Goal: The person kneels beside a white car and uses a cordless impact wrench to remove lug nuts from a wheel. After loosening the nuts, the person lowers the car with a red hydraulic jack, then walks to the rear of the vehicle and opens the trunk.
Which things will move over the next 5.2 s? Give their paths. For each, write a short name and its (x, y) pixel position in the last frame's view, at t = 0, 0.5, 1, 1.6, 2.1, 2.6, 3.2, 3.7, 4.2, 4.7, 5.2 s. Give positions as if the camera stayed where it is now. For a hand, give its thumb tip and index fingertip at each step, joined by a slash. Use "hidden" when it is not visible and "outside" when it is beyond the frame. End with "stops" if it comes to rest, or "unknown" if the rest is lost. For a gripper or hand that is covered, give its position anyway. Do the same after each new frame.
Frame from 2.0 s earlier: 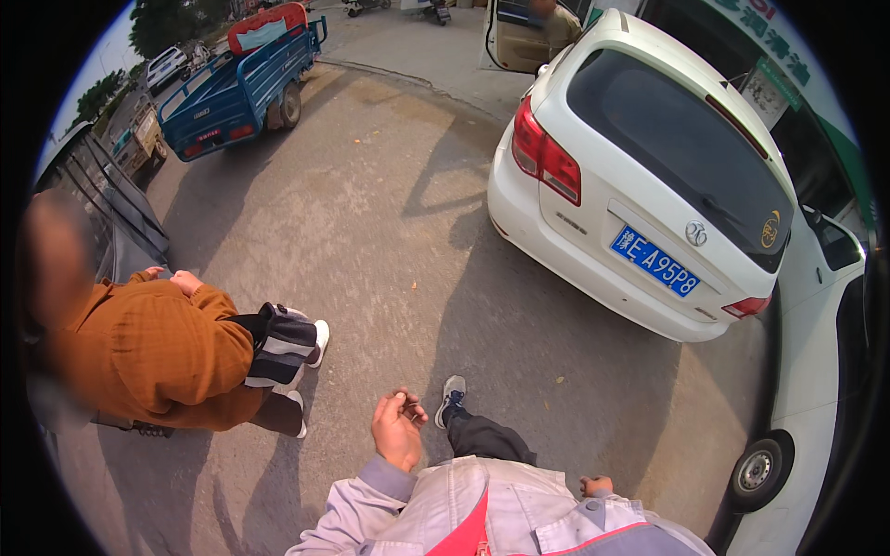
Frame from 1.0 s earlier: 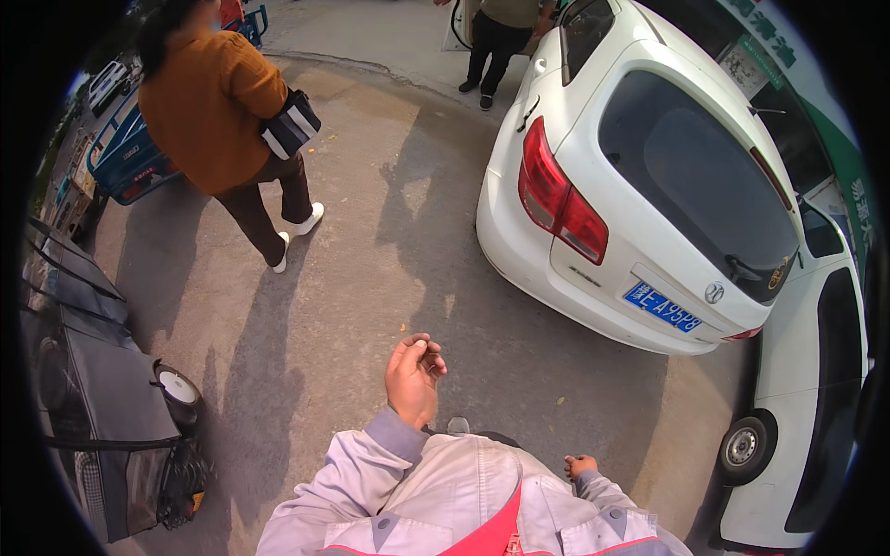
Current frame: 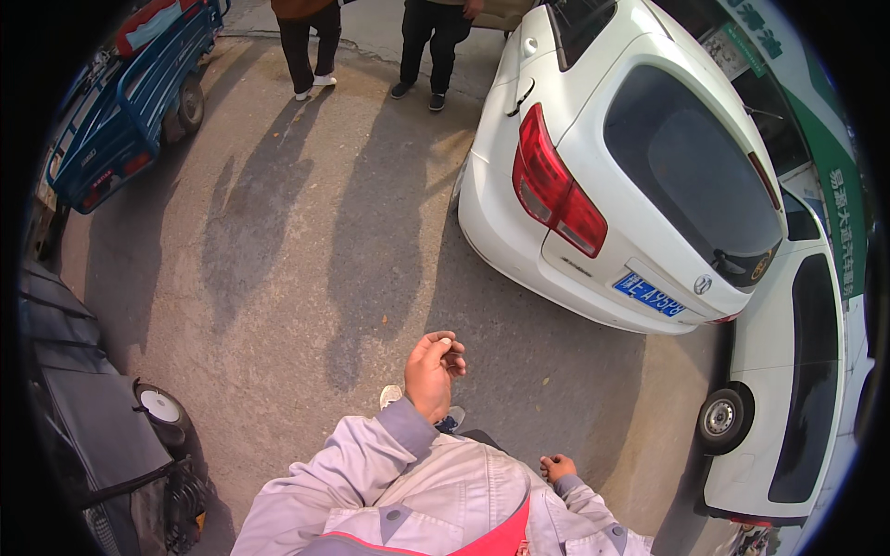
left hand: (446, 341)/(451, 336) (447, 342)/(451, 337) (455, 342)/(461, 337) (505, 365)/(509, 362) (576, 397)/(578, 393) (589, 415)/(590, 409) (597, 415)/(597, 410) (598, 411)/(599, 407) (603, 412)/(603, 408) (610, 414)/(610, 409) (625, 405)/(625, 401)
right hand: (541, 457)/(544, 461) (536, 448)/(540, 452) (534, 452)/(537, 456) (525, 484)/(523, 489) (545, 487)/(542, 491) (555, 485)/(552, 489) stops

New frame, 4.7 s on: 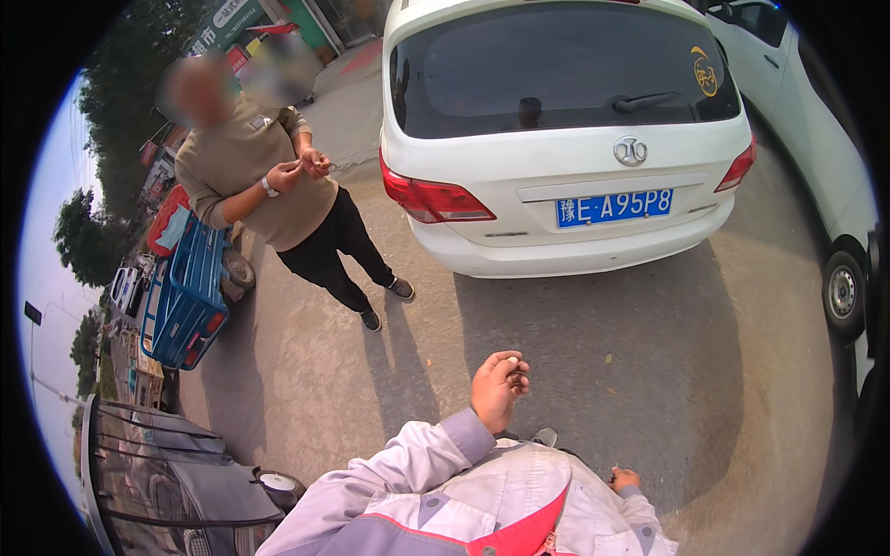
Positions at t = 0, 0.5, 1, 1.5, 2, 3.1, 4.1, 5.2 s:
white car tailgate: (590, 131) (590, 131) (590, 131) (590, 131) (590, 131) (590, 131) (610, 154) (597, 158)
left hand: (513, 361)/(518, 356) (537, 345)/(541, 340) (651, 268)/(654, 268) (741, 230)/(742, 232) (785, 211)/(785, 212) (758, 174)/(756, 174) (604, 202)/(598, 202) (581, 201)/(575, 204)
right hand: (614, 468)/(613, 474) (616, 463)/(615, 470) (659, 415)/(658, 424) (708, 380)/(705, 388) (775, 383)/(773, 390) (792, 240)/(792, 244) (787, 258)/(789, 261) (770, 231)/(770, 236)

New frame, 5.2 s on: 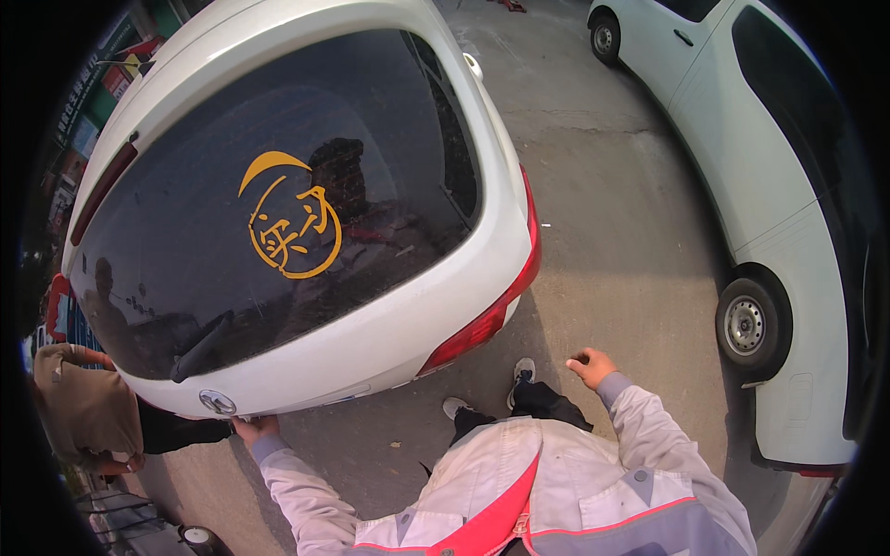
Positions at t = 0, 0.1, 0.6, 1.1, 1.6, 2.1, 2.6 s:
white car tailgate: (250, 334) (246, 328) (255, 325) (318, 317) (287, 326) (236, 334) (161, 377)
left hand: (230, 409)/(238, 396) (229, 410)/(237, 396) (223, 435)/(243, 419) (365, 504)/(375, 493) (427, 500)/(432, 468) (421, 551)/(427, 528) outside
right hand: (569, 365)/(576, 361) (538, 359)/(544, 343) (494, 372)/(479, 340) (512, 400)/(476, 376) (527, 419)/(478, 404) (525, 429)/(475, 411) (556, 361)/(560, 346)

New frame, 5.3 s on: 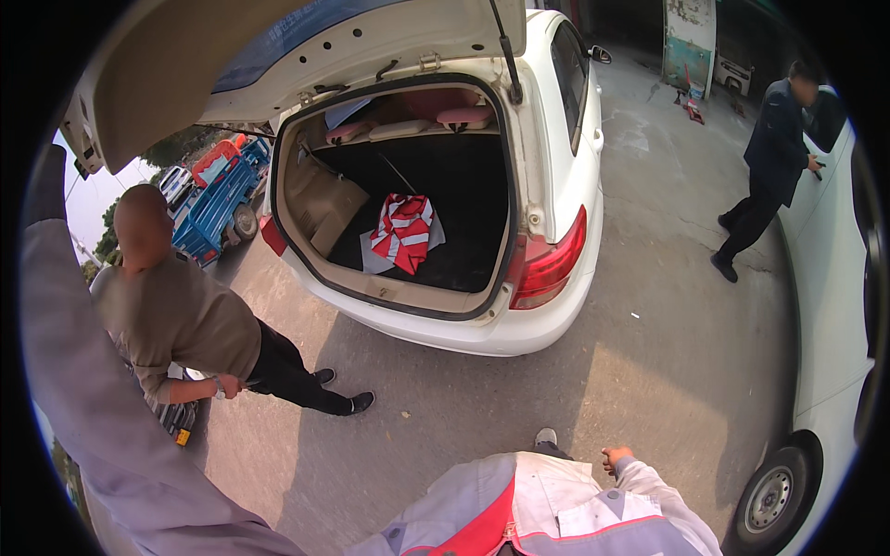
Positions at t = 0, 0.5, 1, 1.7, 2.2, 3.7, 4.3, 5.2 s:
right hand: (602, 451)/(603, 458) (603, 461)/(608, 469) (633, 434)/(634, 442) (677, 380)/(677, 389) (702, 333)/(700, 342) (706, 203)/(707, 208) (726, 144)/(727, 148) (731, 128)/(731, 131)

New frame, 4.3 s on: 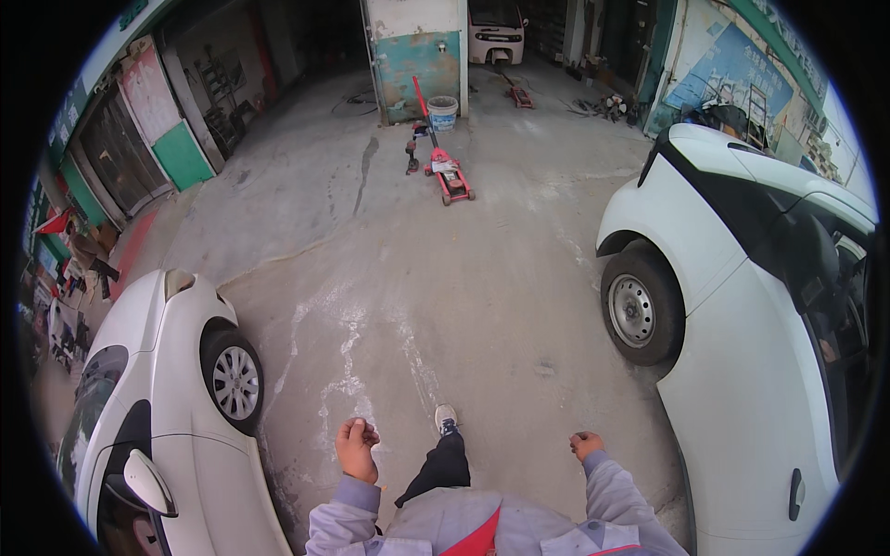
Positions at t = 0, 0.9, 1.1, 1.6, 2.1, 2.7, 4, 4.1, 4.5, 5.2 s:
left hand: (359, 421)/(362, 421) (428, 149)/(429, 152) (424, 139)/(425, 142) (448, 85)/(449, 88) (456, 77)/(455, 79) (439, 67)/(438, 70) (438, 62)/(437, 67) (438, 65)/(438, 69) (435, 64)/(437, 63) (443, 64)/(436, 69)
right hand: (570, 436)/(572, 439) (559, 252)/(561, 260) (547, 187)/(550, 192) (553, 181)/(554, 188) (540, 130)/(544, 134) (485, 70)/(486, 71) (439, 70)/(436, 71) (441, 71)/(438, 73) (439, 66)/(434, 69) (440, 61)/(434, 68)

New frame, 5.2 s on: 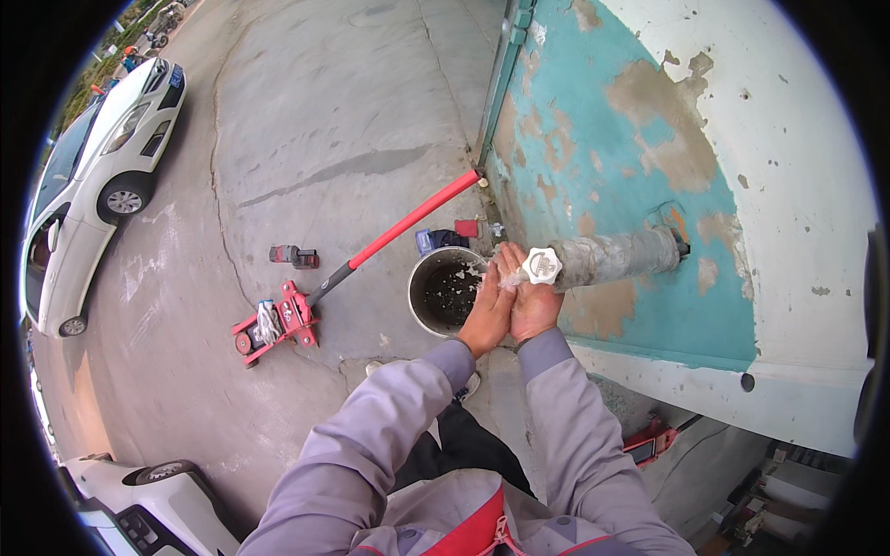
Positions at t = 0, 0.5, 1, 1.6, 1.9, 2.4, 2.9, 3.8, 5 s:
white tap knob: (542, 265) (542, 265) (542, 265) (542, 265) (542, 265) (523, 266) hidden hidden (129, 104)
left hand: (512, 284)/(499, 258) (485, 244)/(505, 255) (496, 254)/(490, 247) (523, 262)/(519, 243) (519, 274)/(515, 256) (266, 354)/(276, 351) (283, 516)/(291, 516) (247, 525)/(253, 527) (134, 139)/(141, 137)
right hand: (551, 262)/(515, 242) (499, 274)/(481, 263) (513, 271)/(483, 262) (510, 259)/(490, 246) (522, 248)/(508, 246) (521, 238)/(549, 196) (581, 216)/(596, 221) (187, 282)/(192, 268) (183, 144)/(194, 140)

